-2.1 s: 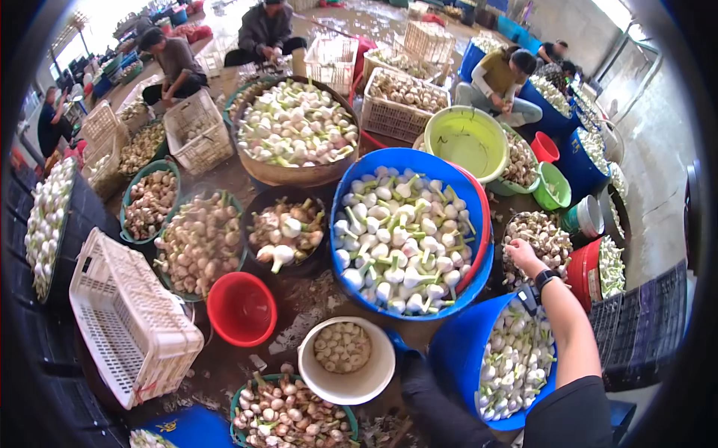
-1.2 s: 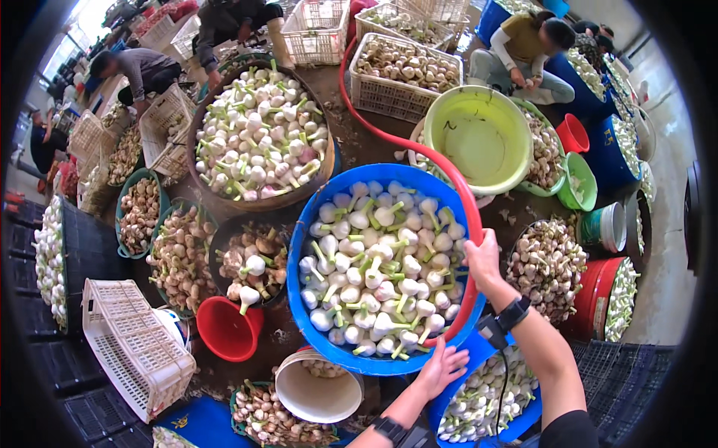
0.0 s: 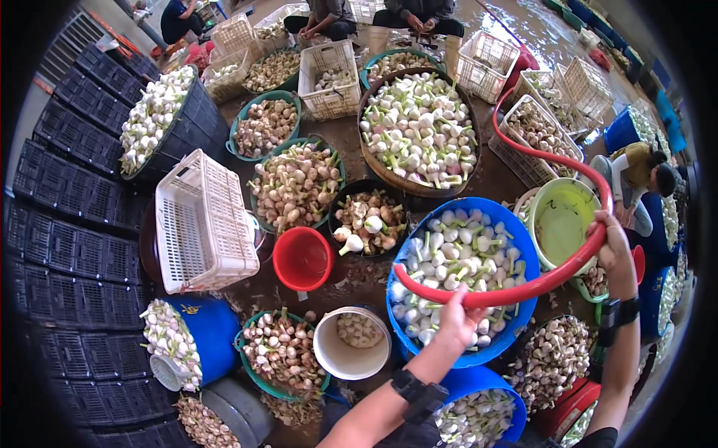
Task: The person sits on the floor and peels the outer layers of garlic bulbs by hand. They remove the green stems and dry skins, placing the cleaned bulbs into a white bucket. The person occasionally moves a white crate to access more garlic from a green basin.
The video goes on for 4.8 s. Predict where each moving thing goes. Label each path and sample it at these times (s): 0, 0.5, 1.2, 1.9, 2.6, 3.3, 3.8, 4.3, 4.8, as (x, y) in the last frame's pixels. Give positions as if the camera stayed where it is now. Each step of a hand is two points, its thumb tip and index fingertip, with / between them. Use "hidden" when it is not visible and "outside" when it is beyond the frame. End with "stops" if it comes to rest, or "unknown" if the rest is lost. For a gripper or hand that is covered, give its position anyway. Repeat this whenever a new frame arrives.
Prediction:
red hose: (578, 262) (499, 259) (474, 253) (436, 175) stops
white bucket with red and blue label: (352, 343) (352, 343) (352, 343) (352, 343) (368, 341) (353, 310) stops
peeled white garlic bulb: hidden hidden hidden hidden hidden hidden hidden (309, 338) (363, 418)
garlic bulb with green stem: hidden hidden hidden hidden hidden hidden hidden (302, 370) (286, 361)
left hand: (461, 284)/(468, 290) (363, 249)/(367, 255) (345, 241)/(355, 248) (354, 337)/(357, 338) (313, 377)/(312, 376) (307, 374)/(300, 367) (308, 372)/(301, 368) (306, 370)/(298, 364) (290, 364)/(282, 358)
right hand: (598, 210)/(599, 213) (505, 243)/(500, 247) (466, 245)/(462, 248) (458, 261)/(450, 272) (378, 377)/(382, 371) (316, 328)/(318, 326) (311, 316)/(315, 317) (314, 342)/(316, 341) (379, 424)/(377, 423)

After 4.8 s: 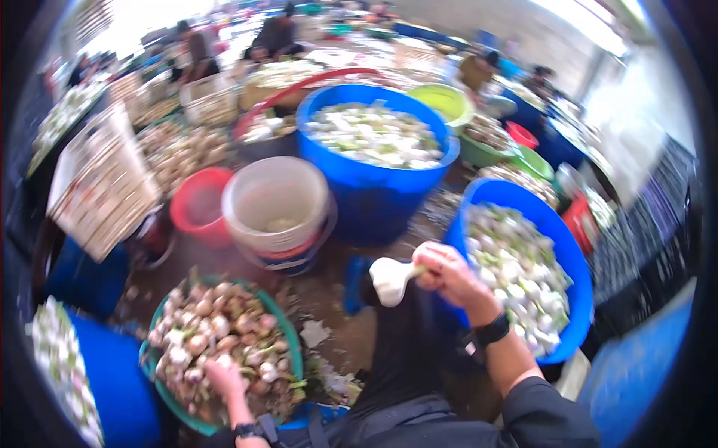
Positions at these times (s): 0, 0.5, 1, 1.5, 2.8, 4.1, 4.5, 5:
garlic bulb with green stem: (223, 365) (274, 369) (300, 373) (309, 365) (321, 358) (321, 351) (332, 357) hidden
left hand: (232, 368)/(215, 361) (263, 367)/(273, 363) (288, 374)/(290, 370) (294, 366)/(296, 365) (310, 363)/(309, 356) (310, 358)/(308, 355) (315, 355)/(302, 345) (276, 375)/(271, 365)
right hand: (422, 254)/(417, 264) (330, 352)/(325, 321) (306, 383)/(291, 363) (310, 381)/(301, 358) (316, 360)/(313, 345) (317, 345)/(317, 345) (329, 323)/(322, 355) (411, 282)/(402, 297)

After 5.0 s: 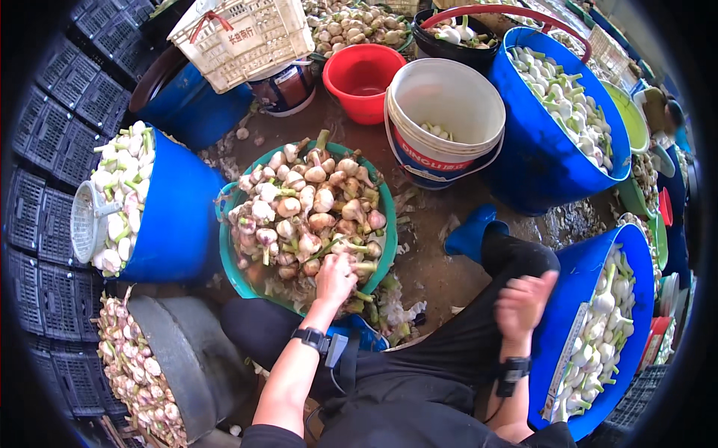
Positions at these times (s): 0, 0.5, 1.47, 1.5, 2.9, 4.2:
garlic bulb with green stem: (340, 265) (390, 287) (396, 300) (397, 300) (432, 281) hidden
garlic bulb with green stem: (340, 245) (340, 245) (340, 245) (340, 245) (340, 245) (391, 282)
left hand: (350, 275)/(353, 263) (377, 279)/(379, 277) (396, 297)/(399, 293) (393, 295)/(396, 290) (418, 301)/(417, 298) (380, 274)/(383, 275)
right hand: (541, 273)/(529, 282) (383, 303)/(390, 272) (398, 295)/(395, 287) (398, 298)/(396, 287) (448, 269)/(429, 266) (396, 291)/(396, 272)

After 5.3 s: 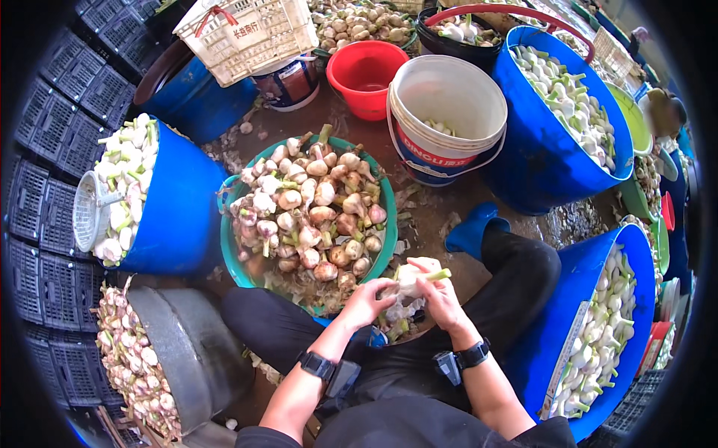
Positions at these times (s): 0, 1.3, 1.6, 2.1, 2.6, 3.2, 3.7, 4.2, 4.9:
garlic bulb with green stem: (409, 280) (457, 272) hidden hidden hidden hidden hidden hidden hidden
garlic bulb with green stem: (361, 267) (361, 267) (357, 259) (390, 278) (399, 280) (401, 281) (404, 286) (431, 268) hidden
left hand: (391, 289)/(390, 281) (405, 299)/(408, 293) (359, 254)/(352, 241) (380, 270)/(382, 271) (382, 270)/(389, 267) (386, 274)/(390, 270) (384, 269)/(382, 269) (412, 301)/(412, 276) (351, 250)/(340, 233)
right hand: (418, 279)/(411, 263) (479, 264)/(467, 263) (552, 262)/(537, 257) (384, 293)/(388, 264) (403, 286)/(396, 271) (403, 283)/(399, 269) (408, 293)/(400, 273) (446, 259)/(427, 254) (605, 172)/(578, 140)

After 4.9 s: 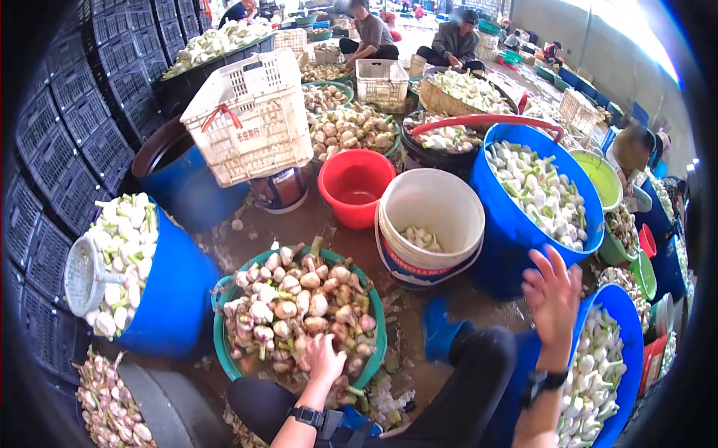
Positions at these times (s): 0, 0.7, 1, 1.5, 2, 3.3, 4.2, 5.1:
red hose: (503, 119) (479, 115) (486, 103) (481, 128) (466, 151) (472, 155) stops
garlic bulb with green stem: hidden hidden hidden hidden (299, 353) (381, 378) (383, 383) (399, 367)
left hand: (341, 356)/(329, 341) (326, 367)/(314, 351) (328, 365)/(315, 350) (326, 362)/(315, 347) (314, 355)/(302, 343) (366, 372)/(368, 366) (375, 375)/(373, 369) (383, 394)/(377, 385)
right hand: (569, 268)/(544, 246) (498, 118)/(495, 112) (516, 106)/(513, 102) (487, 131)/(486, 128) (474, 164)/(470, 152) (374, 393)/(377, 367) (392, 373)/(379, 374) (403, 359)/(397, 354)

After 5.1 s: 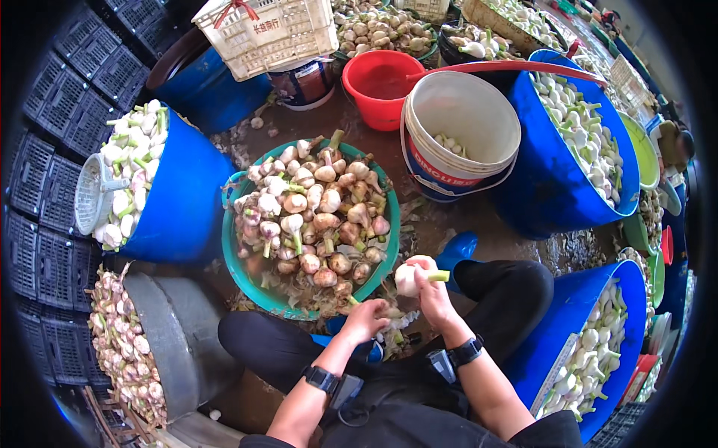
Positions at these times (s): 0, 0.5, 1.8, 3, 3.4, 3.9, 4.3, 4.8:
garlic bulb with green stem: (324, 277) (324, 277) (380, 292) (396, 299) (411, 283) hidden hidden hidden
garlic bulb with green stem: hidden hidden hidden hidden (345, 289) (343, 289) (383, 293) (379, 290)
left hand: (387, 308)/(383, 296) (392, 306)/(392, 304) (365, 284)/(366, 286) (380, 291)/(368, 294) (407, 300)/(402, 282) (352, 294)/(336, 283) (370, 287)/(365, 276) (372, 280)/(372, 272)
right hand: (415, 270)/(410, 264) (434, 265)/(411, 271) (377, 305)/(379, 277) (402, 287)/(391, 277) (439, 265)/(406, 270) (580, 273)/(576, 271) (376, 308)/(382, 277) (388, 290)/(389, 283)

